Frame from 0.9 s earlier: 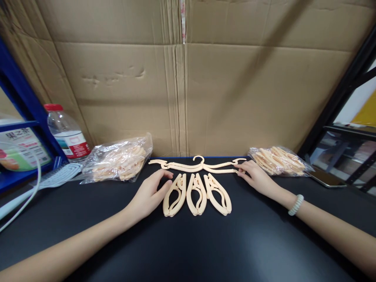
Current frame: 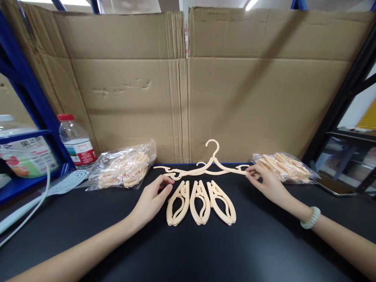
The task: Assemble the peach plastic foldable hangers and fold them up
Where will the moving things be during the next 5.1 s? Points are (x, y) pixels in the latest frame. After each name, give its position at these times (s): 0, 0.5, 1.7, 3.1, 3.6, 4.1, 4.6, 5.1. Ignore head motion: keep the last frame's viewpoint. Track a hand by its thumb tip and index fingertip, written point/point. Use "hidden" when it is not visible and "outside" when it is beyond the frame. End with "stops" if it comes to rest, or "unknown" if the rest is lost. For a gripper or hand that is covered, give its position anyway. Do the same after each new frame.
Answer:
peach plastic foldable hanger: (212, 161) (211, 163) (205, 169) (213, 190) (211, 219) (210, 227) (215, 237) (216, 233)
left hand: (171, 184)/(173, 185) (173, 183)/(173, 178) (178, 190)/(182, 181) (179, 191)/(181, 185) (184, 198)/(184, 190) (188, 200)/(188, 186) (200, 214)/(197, 190) (202, 222)/(200, 183)
right hand: (246, 174)/(246, 174) (252, 174)/(251, 174) (258, 178)/(243, 173) (247, 178)/(241, 172) (240, 189)/(241, 182) (236, 220)/(221, 207) (237, 251)/(213, 222) (238, 262)/(212, 225)

